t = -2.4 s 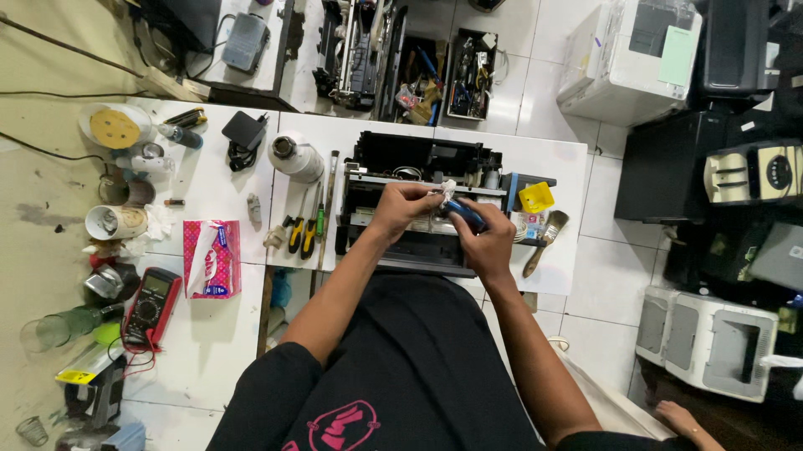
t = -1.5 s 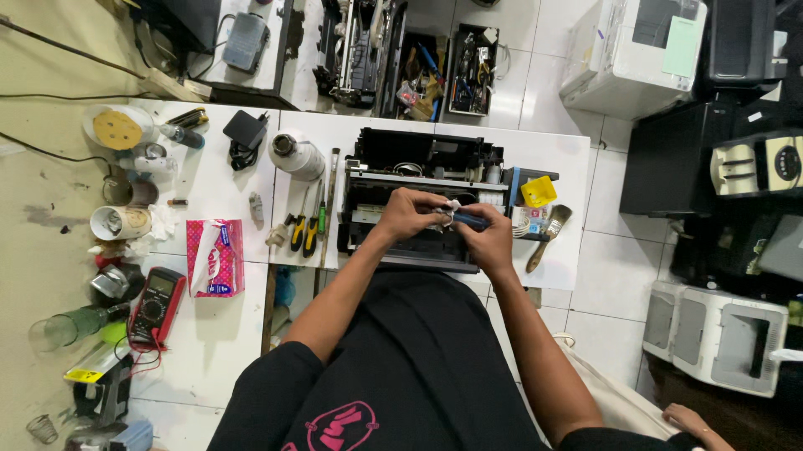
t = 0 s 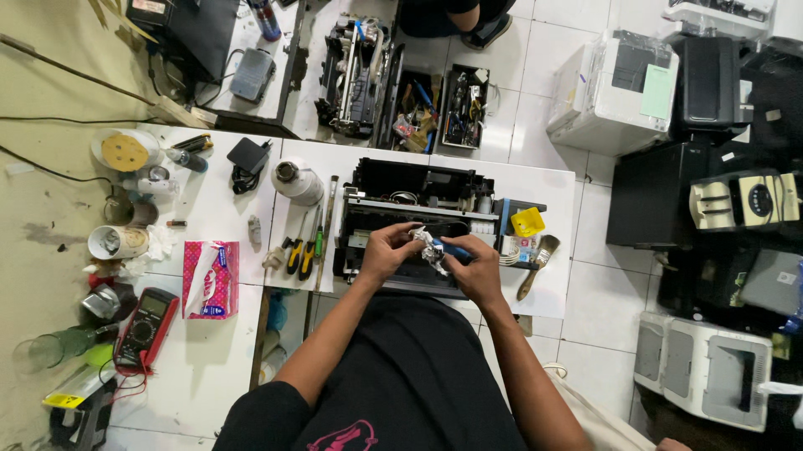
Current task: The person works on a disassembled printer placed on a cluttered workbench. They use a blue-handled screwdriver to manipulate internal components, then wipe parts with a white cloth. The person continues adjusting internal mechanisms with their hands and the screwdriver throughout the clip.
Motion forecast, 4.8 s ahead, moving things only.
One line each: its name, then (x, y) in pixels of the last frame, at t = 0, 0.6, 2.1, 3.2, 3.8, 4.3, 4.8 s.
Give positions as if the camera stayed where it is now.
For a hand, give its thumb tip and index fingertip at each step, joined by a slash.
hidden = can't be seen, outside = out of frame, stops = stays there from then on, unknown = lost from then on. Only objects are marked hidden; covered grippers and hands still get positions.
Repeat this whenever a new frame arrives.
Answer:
blue-handled tool: (455, 252) (452, 264) (466, 261) (470, 259) (461, 271) (463, 269) (471, 254)
small item wrapped in crumpled white cloth: (428, 246) (429, 260) (442, 256) (419, 232) (439, 256) (443, 253) (451, 250)
left hand: (427, 243)/(422, 223) (427, 256)/(428, 240) (442, 250)/(445, 242) (414, 230)/(414, 218) (440, 254)/(436, 243) (442, 261)/(444, 239) (445, 243)/(449, 233)
right hand: (441, 254)/(441, 240) (438, 266)/(434, 261) (452, 263)/(454, 247) (459, 261)/(462, 246) (447, 267)/(451, 255) (451, 268)/(451, 257) (458, 253)/(464, 242)

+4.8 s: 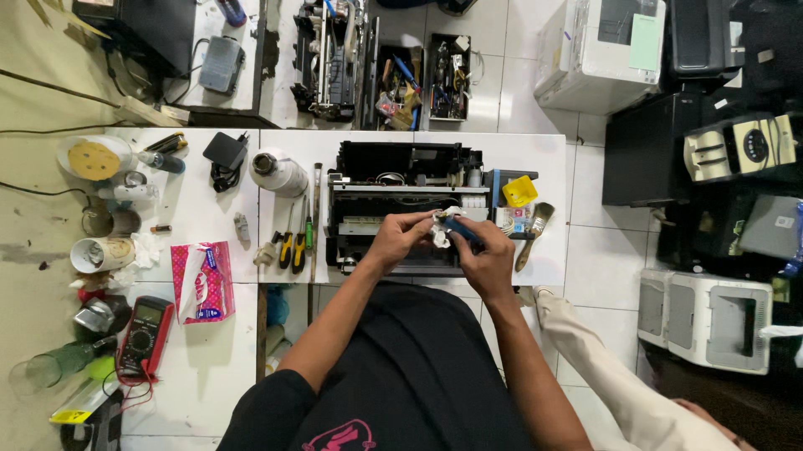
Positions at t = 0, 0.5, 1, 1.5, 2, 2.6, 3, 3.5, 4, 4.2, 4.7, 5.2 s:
blue-handled tool: (462, 231) (465, 227) (460, 231) (472, 213) (479, 238) (499, 258) (487, 269) (485, 256) stops
small item wrapped in crumpled white cloth: (442, 228) (440, 225) (433, 226) (434, 198) (459, 233) (484, 255) (496, 266) (504, 258) (513, 187) (524, 236) (498, 255) (507, 257)
left hand: (435, 222)/(438, 211) (441, 229)/(438, 204) (435, 229)/(435, 210) (436, 206)/(432, 193) (463, 248)/(458, 238) (410, 227)/(415, 198) (413, 224)/(414, 199) (411, 218)/(414, 198) (416, 217)/(417, 201) (436, 194)/(435, 185) (468, 177)/(460, 180) (465, 176)/(460, 181)
right hand: (448, 231)/(453, 219) (454, 228)/(457, 215) (449, 233)/(449, 220) (474, 220)/(469, 211) (463, 238)/(466, 240) (493, 261)/(506, 254) (491, 279)/(495, 267) (485, 271)/(504, 260) (504, 182)/(509, 175) (518, 235)/(523, 230) (492, 255)/(498, 253) (499, 255)/(506, 251)

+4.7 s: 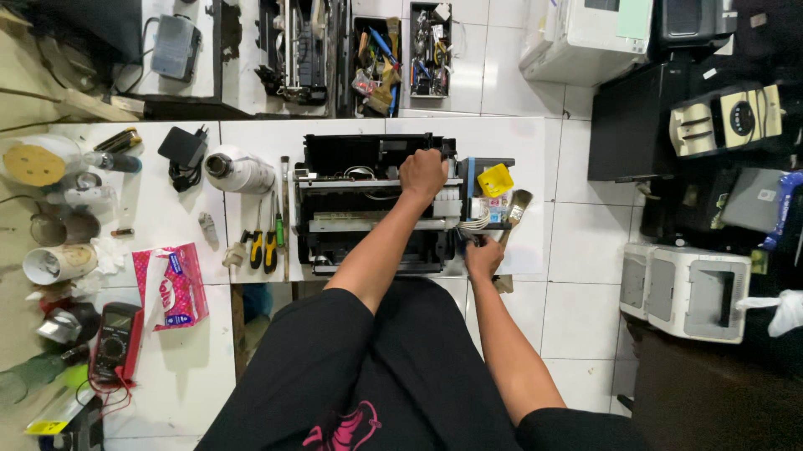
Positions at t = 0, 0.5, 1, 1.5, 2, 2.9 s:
small item wrapped in crumpled white cloth: (479, 241) (487, 244) (460, 174) (451, 164) (449, 160) (446, 160)
right hand: (473, 241)/(480, 238) (479, 242)/(486, 239) (454, 179)/(468, 165) (457, 159)/(458, 152) (446, 161)/(448, 152) (443, 161)/(445, 156)

